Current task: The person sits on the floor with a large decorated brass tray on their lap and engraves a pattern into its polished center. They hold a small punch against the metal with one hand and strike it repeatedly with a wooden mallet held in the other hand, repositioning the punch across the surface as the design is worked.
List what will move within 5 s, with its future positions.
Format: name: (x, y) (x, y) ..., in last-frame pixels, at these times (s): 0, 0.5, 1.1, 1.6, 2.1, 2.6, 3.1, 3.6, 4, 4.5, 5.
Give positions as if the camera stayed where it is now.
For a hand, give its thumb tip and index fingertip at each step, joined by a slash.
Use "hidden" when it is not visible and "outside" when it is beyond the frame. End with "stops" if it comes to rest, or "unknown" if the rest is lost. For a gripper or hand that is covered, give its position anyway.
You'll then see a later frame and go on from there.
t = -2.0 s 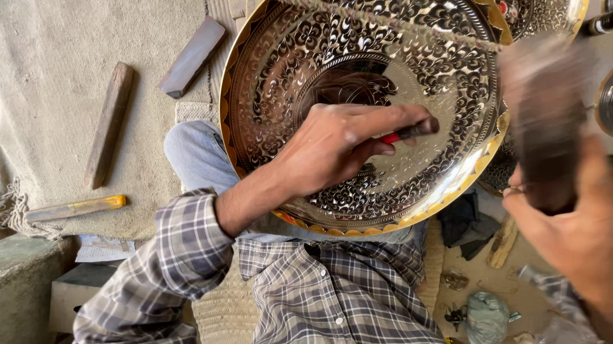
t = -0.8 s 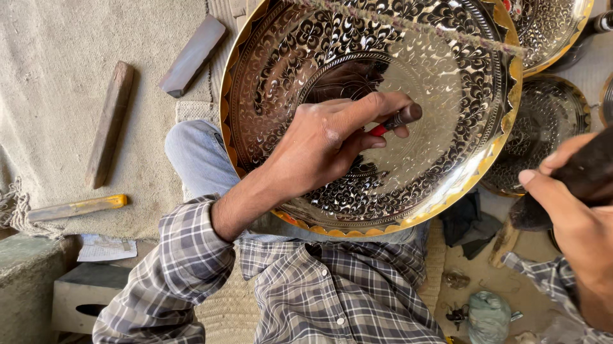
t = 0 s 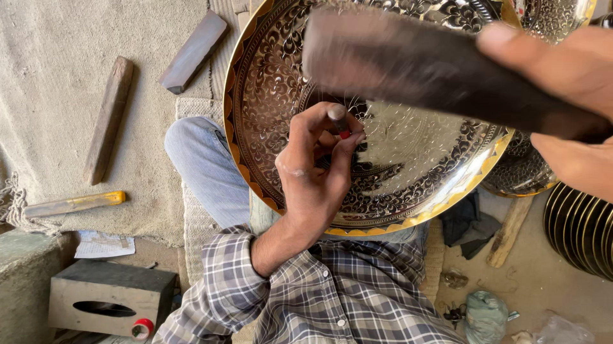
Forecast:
small metal punch with red band: (340, 123) (352, 120) (350, 128) (359, 116) (393, 127) (400, 137) (383, 110) (363, 115) (379, 118) (418, 145) (420, 182)
dark wooden mallet: (445, 75) (456, 81) (456, 77) (470, 87) (599, 172) (486, 139) (519, 144) (562, 66) (525, 74) (507, 157) (521, 217)
left hand: (351, 133)/(334, 112) (364, 134)/(349, 107) (360, 136)/(348, 115) (368, 131)/(360, 106) (382, 145)/(404, 111) (382, 152)/(413, 121) (384, 122)/(396, 97) (372, 133)/(365, 103) (381, 134)/(382, 105) (389, 150)/(436, 131) (390, 184)/(439, 177)
right hand: (516, 118)/(488, 68) (547, 109)/(503, 69) (551, 118)/(494, 80) (554, 133)/(521, 68) (559, 164)/(575, 171) (494, 192)/(533, 129) (488, 193)/(540, 141) (553, 143)/(560, 132) (544, 161)/(543, 102) (490, 200)/(528, 155) (463, 224)/(502, 203)

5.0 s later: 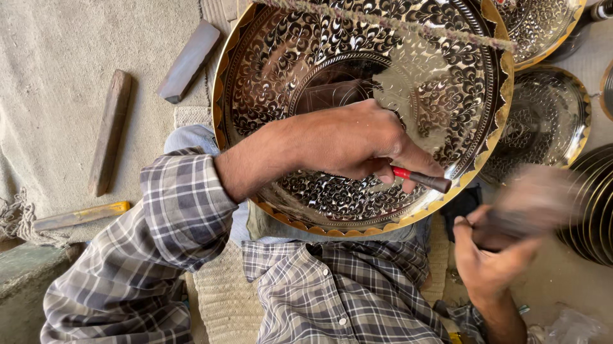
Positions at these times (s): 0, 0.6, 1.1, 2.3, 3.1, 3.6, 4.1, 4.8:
small metal punch with red band: (420, 179) (393, 132) (375, 120) (324, 152) (352, 131) (369, 117) (386, 128) (350, 133)
dark wooden mallet: (525, 210) (571, 187) (500, 89) (435, 90) (537, 99) (514, 116) (521, 121) (448, 106)
left hand: (390, 183)/(438, 174) (378, 150)/(408, 115) (363, 132)/(378, 103) (359, 162)/(324, 145) unknown
right hand: (466, 220)/(505, 196) (506, 191)/(562, 168) (516, 159)/(506, 89) (533, 116)/(477, 61) (507, 169)/(555, 93) (501, 173)/(554, 103) (507, 178)/(560, 119) (517, 138)/(494, 76)

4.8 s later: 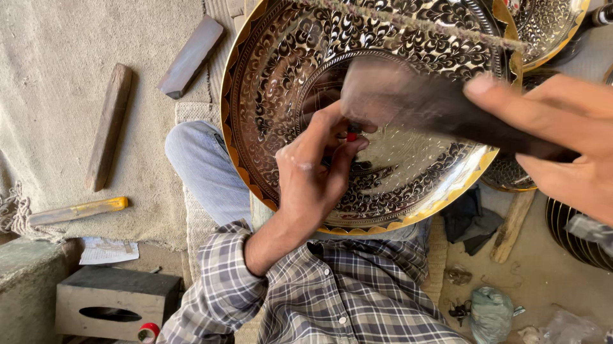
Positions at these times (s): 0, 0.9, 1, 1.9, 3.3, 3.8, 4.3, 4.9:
small metal punch with red band: (353, 132) (347, 128) (361, 129) (416, 165) (412, 125) (418, 158) (416, 152) (412, 144)
dark wooden mallet: (450, 107) (526, 66) (446, 102) (524, 178) (558, 232) (473, 187) (528, 184) (522, 178)
left hand: (357, 139)/(353, 104) (360, 138)/(346, 114) (365, 137)/(362, 109) (384, 168)/(438, 157) (392, 142)/(434, 106) (392, 163)/(446, 154) (386, 155)/(448, 140) (374, 147)/(437, 131)
right hand: (517, 140)/(497, 78) (549, 111)/(523, 104) (527, 146)/(477, 113) (465, 208)/(514, 183) (504, 214)/(604, 211) (451, 224)/(495, 213) (458, 212)/(538, 193) (472, 215)/(518, 205)

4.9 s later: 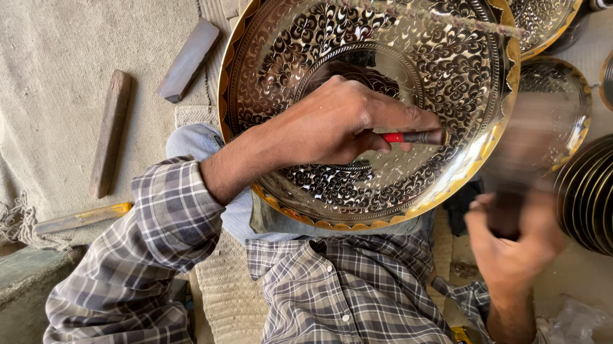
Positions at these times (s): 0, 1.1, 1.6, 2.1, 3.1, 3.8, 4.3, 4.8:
small metal punch with red band: (412, 138) (411, 129) (380, 107) (387, 107) (326, 129) (307, 131) (310, 133) hidden
dark wooden mallet: (525, 167) (550, 215) (576, 103) (583, 175) (421, 88) (389, 31) (406, 75) (413, 86)
left hand: (374, 142)/(437, 123) (379, 143)/(433, 113) (369, 112)/(391, 80) (364, 127)/(387, 83) (340, 122)/(309, 117) (336, 125)/(303, 126) (333, 135)/(308, 133) (339, 128)/(315, 112)
right hand: (476, 207)/(522, 194) (506, 207)/outside (516, 165)/(540, 133) (565, 133)/(578, 132) (522, 78)/(467, 58) (499, 65)/(472, 61) (509, 78)/(457, 59) (530, 79)/(465, 56)

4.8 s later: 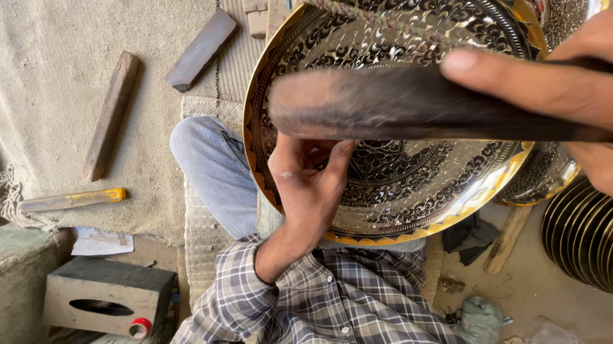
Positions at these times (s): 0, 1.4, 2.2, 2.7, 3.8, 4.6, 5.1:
small metal punch with red band: hidden (413, 140) (402, 132) (371, 119) (415, 166) (418, 174) (414, 160)
dark wooden mallet: (426, 103) (564, 210) (550, 129) (472, 120) (537, 250) (493, 220) (473, 195)
left hand: (350, 137)/(328, 119) (384, 154)/(438, 123) (380, 145)/(418, 112) (367, 131)/(375, 96) (384, 164)/(439, 157) (388, 182)/(447, 171) (398, 165)/(436, 156)
right hand: (540, 109)/(482, 81) (508, 214)/(573, 200) (512, 191)/(568, 136) (525, 164)/(542, 112) (476, 238)/(561, 233) (447, 239)/(520, 234) (472, 227)/(539, 205)

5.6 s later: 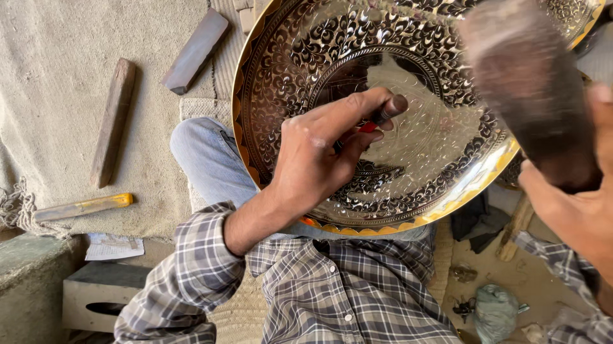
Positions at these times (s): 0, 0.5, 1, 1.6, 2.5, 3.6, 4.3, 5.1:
small metal punch with red band: (381, 115) (333, 92) (358, 100) (332, 104) (341, 107) (392, 128) (399, 157) (412, 151)
dark wooden mallet: (534, 91) (496, 89) (597, 87) (480, 38) (471, 45) (490, 152) (464, 192) (521, 266)
left hand: (369, 129)/(385, 98) (348, 112)/(330, 71) (356, 115)/(359, 78) (343, 116)/(327, 85) (347, 119)/(335, 94) (373, 143)/(407, 109) (381, 163)/(426, 148) (399, 164)/(448, 144)
right hand: (536, 161)/(545, 107) (534, 151)/(549, 85) (527, 131)/(541, 124) (543, 101)/(488, 58) (550, 85)/(489, 42) (514, 203)/(533, 182) (460, 225)/(529, 209) (435, 226)/(491, 224)

